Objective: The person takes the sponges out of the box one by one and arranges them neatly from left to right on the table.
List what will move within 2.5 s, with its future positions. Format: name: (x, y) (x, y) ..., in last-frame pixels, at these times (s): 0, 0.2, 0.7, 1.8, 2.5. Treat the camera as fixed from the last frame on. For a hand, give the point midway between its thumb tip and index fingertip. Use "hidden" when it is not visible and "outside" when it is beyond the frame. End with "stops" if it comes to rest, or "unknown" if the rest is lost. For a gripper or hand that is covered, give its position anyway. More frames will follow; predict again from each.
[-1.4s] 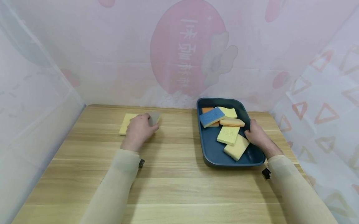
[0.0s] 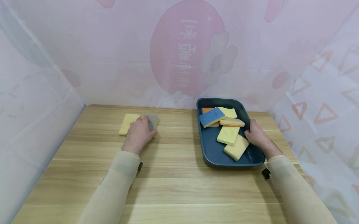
left hand: (147, 125) (146, 124) (147, 124) (179, 122) (200, 121)

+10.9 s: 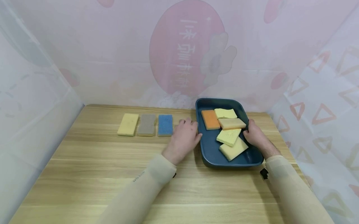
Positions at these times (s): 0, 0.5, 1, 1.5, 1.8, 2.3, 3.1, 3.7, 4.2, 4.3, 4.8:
yellow wavy sponge: (229, 136) (229, 136) (229, 136) (231, 135) (231, 135) (231, 137) (231, 139) (230, 134) (228, 132) (228, 130) (221, 123)
left hand: (193, 130) (208, 136) (216, 141) (227, 146) (231, 147) (230, 149) (224, 150) (222, 140) (220, 129) (219, 128) (211, 119)

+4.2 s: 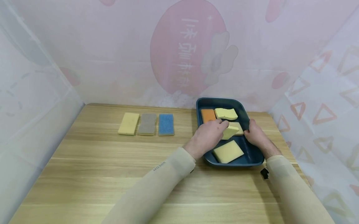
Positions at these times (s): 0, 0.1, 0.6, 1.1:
yellow wavy sponge: (229, 131) (228, 130) (222, 122) (212, 114)
left hand: (220, 129) (220, 127) (212, 118) (201, 110)

